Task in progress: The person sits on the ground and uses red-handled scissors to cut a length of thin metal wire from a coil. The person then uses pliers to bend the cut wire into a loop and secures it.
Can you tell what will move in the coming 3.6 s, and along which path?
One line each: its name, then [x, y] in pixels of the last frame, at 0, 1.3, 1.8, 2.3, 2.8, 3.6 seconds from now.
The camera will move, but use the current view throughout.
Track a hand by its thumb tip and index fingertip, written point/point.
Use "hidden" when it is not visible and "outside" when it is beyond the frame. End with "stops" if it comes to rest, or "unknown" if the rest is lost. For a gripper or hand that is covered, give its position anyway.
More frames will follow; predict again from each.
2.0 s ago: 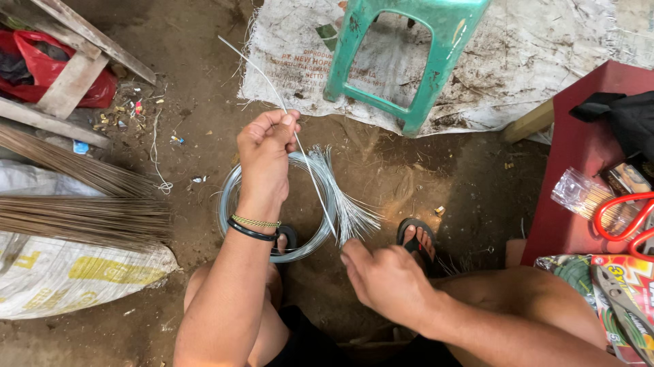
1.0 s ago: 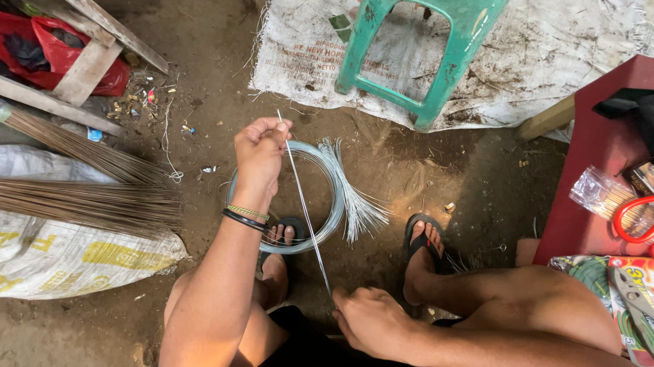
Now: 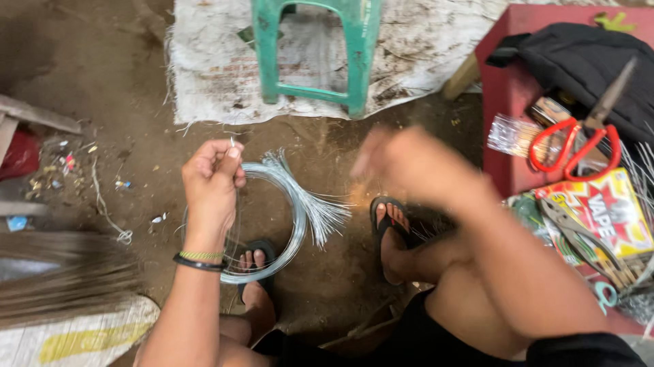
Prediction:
red-handled scissors: [585, 133] hidden [345, 191] [344, 210] [341, 216] [340, 220]
thin looped wire piece: [233, 145] [291, 159] [267, 167] [257, 172] [299, 190] [301, 196]
left hand: [238, 150]/[241, 149] [295, 167]/[297, 146] [266, 176]/[264, 175] [249, 177]/[252, 174] [292, 195]/[294, 192] [296, 198]/[293, 191]

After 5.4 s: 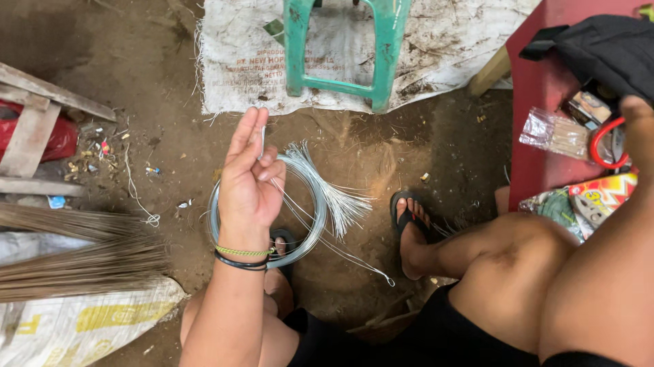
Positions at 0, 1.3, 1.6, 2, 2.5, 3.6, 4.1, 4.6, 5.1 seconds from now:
bundle of cut wires: [325, 192] [325, 192] [325, 192] [325, 192] [314, 166] [234, 185] [253, 194] [263, 175] [373, 166]
thin looped wire piece: [312, 229] [309, 151] [303, 154] [281, 139] [262, 133] [263, 126] [237, 123] [229, 125] [160, 150]
left hand: [256, 139]/[253, 110] [304, 160]/[306, 149] [300, 154]/[300, 143] [277, 147]/[276, 134] [257, 136]/[259, 121] [269, 133]/[266, 144] [241, 128]/[237, 138] [222, 127]/[222, 129] [125, 136]/[126, 149]

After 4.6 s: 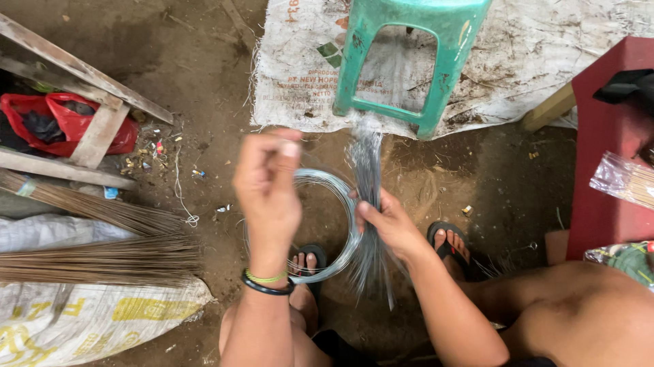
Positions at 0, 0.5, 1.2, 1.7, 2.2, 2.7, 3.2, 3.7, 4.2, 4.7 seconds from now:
bundle of cut wires: [368, 204] [432, 196] [432, 254] stops
thin looped wire piece: [298, 143] [232, 160] [317, 146] [318, 141] [228, 127] [365, 151] [387, 157] [372, 155] [322, 144] [392, 124]
coil of metal wire: [305, 225] [305, 225] [305, 225] [301, 226] [298, 227] [298, 225] [300, 224] [300, 224] [316, 225] [319, 217]
left hand: [292, 144]/[291, 146] [205, 145]/[203, 157] [321, 150]/[317, 157] [313, 147]/[309, 147] [235, 131]/[232, 134] [365, 159]/[362, 153] [389, 167]/[384, 152] [374, 160]/[366, 142] [295, 137]/[276, 119] [333, 127]/[337, 121]
right hand: [361, 202]/[354, 203] [424, 201]/[419, 190] [415, 227]/[417, 219] [350, 187]/[332, 168] [357, 203]/[342, 196] [440, 171]/[430, 155] [458, 174]/[442, 155] [455, 171]/[441, 155] [449, 195]/[436, 177] [425, 249]/[409, 244]

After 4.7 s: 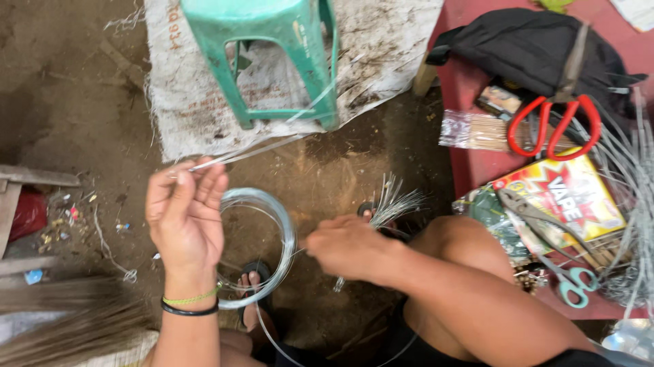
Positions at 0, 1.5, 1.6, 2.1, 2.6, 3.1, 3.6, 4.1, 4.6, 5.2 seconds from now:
bundle of cut wires: [383, 216] [383, 216] [383, 216] [383, 216] [383, 216] [383, 216] [333, 239] [325, 251] [298, 219] [298, 219]
thin looped wire piece: [245, 154] outside hidden hidden hidden hidden hidden hidden hidden hidden
thin looped wire piece: hidden hidden hidden hidden hidden [333, 281] [301, 247] [316, 249] [254, 199] [243, 192]
coil of metal wire: [240, 248] [273, 247] [278, 248] [279, 254] [234, 251] [231, 243] [226, 252] [216, 265] [219, 265] [201, 267]
left hand: [181, 176]/[185, 169] outside outside [265, 198]/[267, 193] [334, 284]/[324, 282] [336, 281]/[330, 279] [304, 260]/[298, 258] [304, 241]/[304, 246] [223, 220]/[222, 227] [239, 203]/[229, 185]
right hand: [330, 253]/[318, 252] [327, 252]/[314, 233] [323, 252]/[309, 231] [329, 204]/[315, 182] [309, 214]/[302, 210] [300, 217]/[282, 209] [293, 195]/[276, 184] [304, 184]/[291, 171] [308, 160]/[293, 151] [315, 194]/[299, 186]

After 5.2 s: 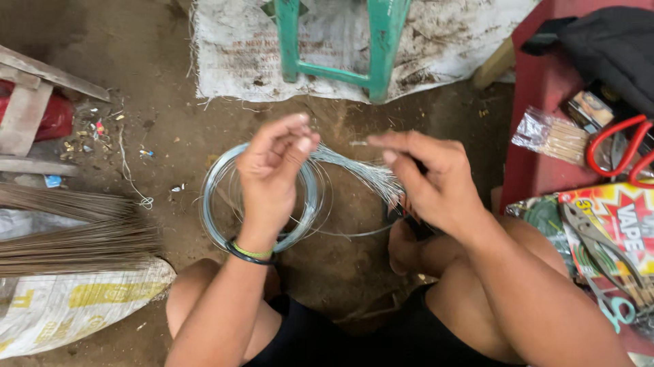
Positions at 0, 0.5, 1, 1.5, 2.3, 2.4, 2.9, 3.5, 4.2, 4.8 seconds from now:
thin looped wire piece: [313, 133] [339, 156] [343, 158] [350, 164] [422, 213] [427, 218] [338, 146] [429, 203] [384, 245] [333, 183]
coil of metal wire: [262, 198] [247, 203] [244, 205] [247, 203] [250, 201] [251, 201] [256, 201] [255, 201] [249, 199] [248, 200]
left hand: [306, 143]/[300, 120] [338, 170]/[329, 149] [344, 175]/[334, 153] [348, 181]/[342, 170] [326, 164]/[313, 162] [326, 164]/[315, 162] [331, 182]/[329, 154] [322, 173]/[308, 165] [339, 204]/[338, 181] [336, 186]/[325, 180]
right hand: [391, 151]/[376, 139] [381, 163]/[370, 153] [384, 159]/[372, 151] [371, 171]/[358, 161] [336, 167]/[333, 151] [336, 165]/[335, 154] [348, 156]/[348, 153] [333, 176]/[336, 173] [353, 190]/[356, 188] [345, 192]/[347, 187]

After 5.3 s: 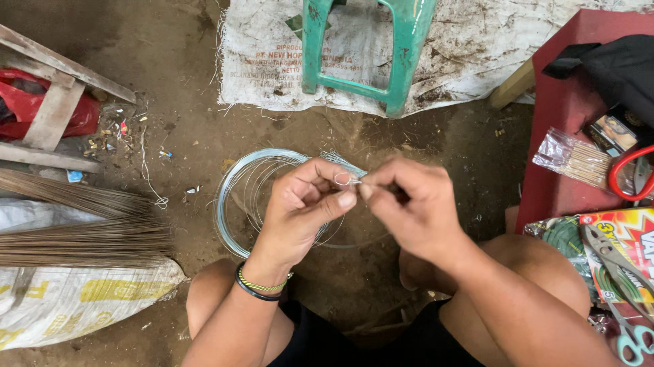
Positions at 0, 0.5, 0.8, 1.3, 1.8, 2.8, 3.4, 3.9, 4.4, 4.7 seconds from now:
metal pliers: [615, 261] [615, 261] [615, 261] [615, 261] [615, 261] [615, 261] [607, 255] [604, 253] [551, 205] [479, 140]
thin looped wire piece: [356, 181] [358, 186] [356, 179] [391, 251] [350, 187] [414, 161] [368, 141] [373, 143] [371, 139] [364, 139]
left hand: [349, 195]/[346, 186] [358, 194]/[348, 187] [351, 184]/[348, 183] [358, 209]/[355, 190] [345, 183]/[337, 184] [338, 187]/[339, 192] [331, 175]/[334, 178] [337, 177]/[341, 182] [339, 173]/[344, 177] [335, 169]/[340, 174]
right hand: [368, 189]/[367, 191] [368, 193]/[372, 195] [364, 191]/[365, 190] [369, 202]/[376, 203] [358, 195]/[361, 196] [366, 188]/[361, 180] [509, 214]/[521, 185] [595, 269]/[622, 256] unknown

